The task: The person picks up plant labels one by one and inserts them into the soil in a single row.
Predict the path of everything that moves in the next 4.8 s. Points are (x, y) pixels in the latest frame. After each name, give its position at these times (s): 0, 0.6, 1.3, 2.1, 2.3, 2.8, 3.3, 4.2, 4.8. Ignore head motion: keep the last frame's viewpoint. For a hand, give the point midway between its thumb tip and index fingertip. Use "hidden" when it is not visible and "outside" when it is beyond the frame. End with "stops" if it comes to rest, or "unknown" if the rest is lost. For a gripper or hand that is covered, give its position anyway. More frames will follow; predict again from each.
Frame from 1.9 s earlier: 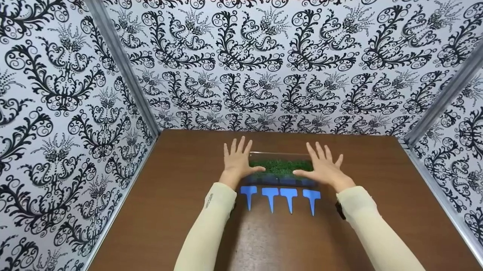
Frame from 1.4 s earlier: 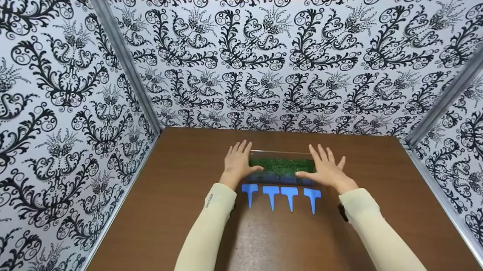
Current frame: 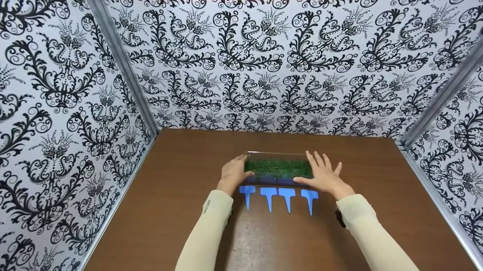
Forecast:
right hand: (303, 166) (302, 167) (307, 171) (298, 173) (298, 174) (296, 175) (293, 177) (286, 183) (281, 189)

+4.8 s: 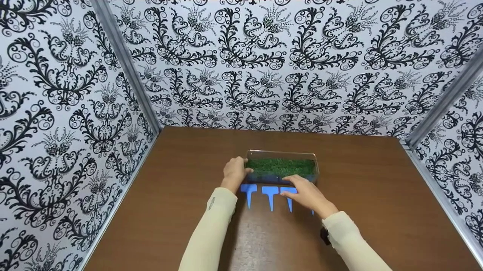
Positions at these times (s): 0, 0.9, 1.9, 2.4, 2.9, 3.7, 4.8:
right hand: (282, 188) (279, 194) (274, 197) (273, 198) (271, 199) (265, 199) (262, 200)

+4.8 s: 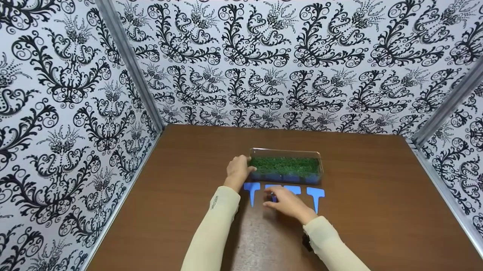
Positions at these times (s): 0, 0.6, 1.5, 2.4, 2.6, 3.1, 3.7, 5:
right hand: (265, 199) (263, 200) (259, 200) (254, 201) (253, 200) (252, 199) (254, 202) (255, 195)

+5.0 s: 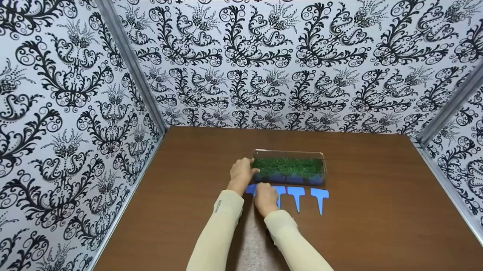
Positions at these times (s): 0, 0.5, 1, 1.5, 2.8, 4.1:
blue T-shaped plant label: (253, 190) (253, 189) (252, 190) (254, 189) (259, 185) (265, 178)
right hand: (259, 196) (258, 200) (259, 201) (259, 200) (263, 196) (270, 190)

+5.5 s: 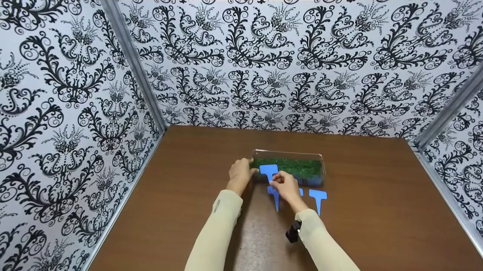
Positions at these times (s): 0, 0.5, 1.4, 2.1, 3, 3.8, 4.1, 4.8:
blue T-shaped plant label: (269, 172) (270, 169) (272, 165) (274, 162) (273, 159) (272, 157) stops
right hand: (273, 183) (274, 180) (274, 176) (275, 171) (276, 169) (274, 166) (272, 166) (271, 161)

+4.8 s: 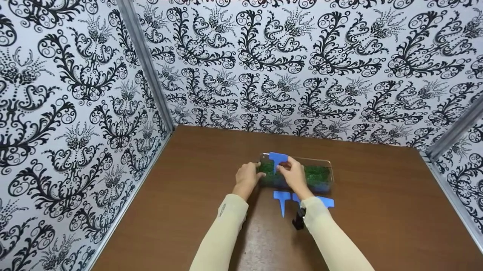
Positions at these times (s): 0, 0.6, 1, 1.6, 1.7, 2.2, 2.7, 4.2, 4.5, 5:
blue T-shaped plant label: (278, 159) (275, 162) (274, 161) (271, 161) (271, 161) (270, 162) stops

